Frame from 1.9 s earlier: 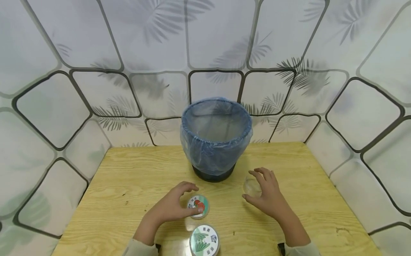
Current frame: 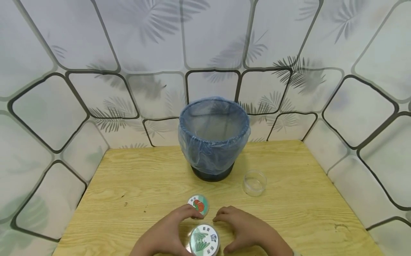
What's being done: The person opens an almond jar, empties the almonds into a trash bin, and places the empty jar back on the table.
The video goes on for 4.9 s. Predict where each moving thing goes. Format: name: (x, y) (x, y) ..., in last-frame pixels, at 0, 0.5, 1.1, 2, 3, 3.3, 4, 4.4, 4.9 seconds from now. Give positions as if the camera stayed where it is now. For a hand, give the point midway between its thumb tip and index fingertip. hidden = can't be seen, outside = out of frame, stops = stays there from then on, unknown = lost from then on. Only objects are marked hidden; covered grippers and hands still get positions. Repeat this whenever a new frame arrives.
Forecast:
clear plastic jar of almonds: (206, 245) (206, 245) (206, 244) (208, 239) (209, 235) (209, 234) (212, 232) (214, 229) (219, 224)
round lid with green tree label: (204, 240) (204, 241) (204, 239) (205, 233) (205, 228) (206, 228) (207, 228) (207, 225) (207, 223)
left hand: (202, 236) (204, 240) (205, 239) (205, 234) (208, 228) (209, 225) (214, 228) (213, 225) (211, 222)
right hand: (217, 236) (211, 240) (209, 241) (207, 238) (206, 228) (207, 227) (211, 230) (212, 226) (211, 222)

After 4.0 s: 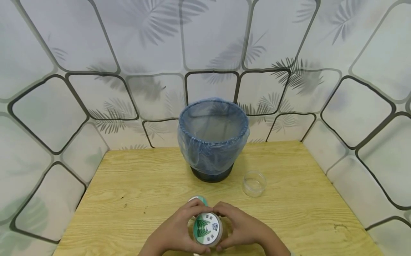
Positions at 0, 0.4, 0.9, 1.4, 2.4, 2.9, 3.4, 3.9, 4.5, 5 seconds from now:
clear plastic jar of almonds: (212, 233) (214, 229) (218, 224) (220, 223) stops
left hand: (214, 228) (213, 226) (210, 222) (212, 222) (215, 223) (214, 223) (215, 220) (216, 227) (215, 224) (215, 222)
right hand: (211, 231) (211, 226) (211, 223) (212, 223) (212, 223) (212, 224) stops

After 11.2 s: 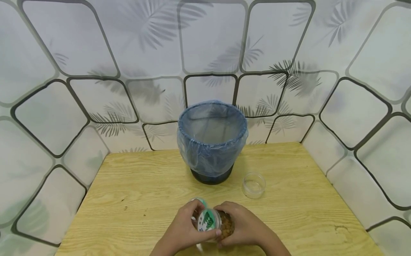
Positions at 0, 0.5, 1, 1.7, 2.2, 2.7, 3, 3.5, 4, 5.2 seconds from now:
round lid with green tree label: (207, 223) (207, 222) (205, 221) (203, 222) (200, 222) (195, 221) (192, 220) (186, 222) (179, 226) (175, 228)
left hand: (213, 220) (212, 220) (211, 219) (209, 221) (208, 220) (203, 221) (199, 221) (193, 223) (184, 228) (187, 204)
right hand: (213, 227) (213, 227) (215, 225) (218, 223) (219, 222) (219, 221) (219, 221) (220, 221) (220, 221) (223, 218)

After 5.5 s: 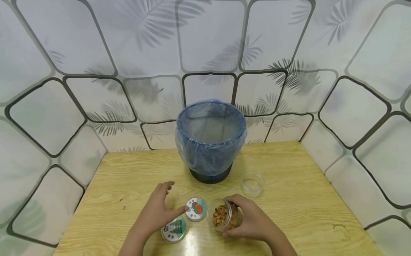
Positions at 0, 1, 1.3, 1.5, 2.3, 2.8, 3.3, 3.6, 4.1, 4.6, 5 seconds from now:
left hand: (182, 193) (177, 169) (179, 164) (181, 159) (197, 137) (202, 123) (214, 114) (217, 120) unknown

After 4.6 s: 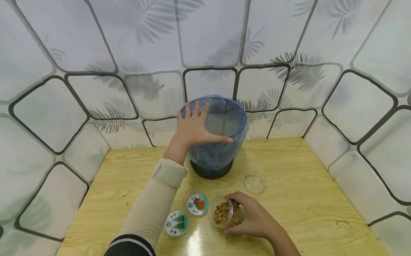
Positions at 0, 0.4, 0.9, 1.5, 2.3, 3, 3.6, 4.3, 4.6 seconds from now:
clear plastic jar of almonds: (227, 213) (227, 213) (227, 209) (231, 202) (235, 193) (240, 189) (243, 184) (246, 176) (248, 174)
right hand: (224, 214) (224, 214) (225, 211) (229, 202) (233, 194) (237, 190) (242, 184) (245, 178) (247, 175)

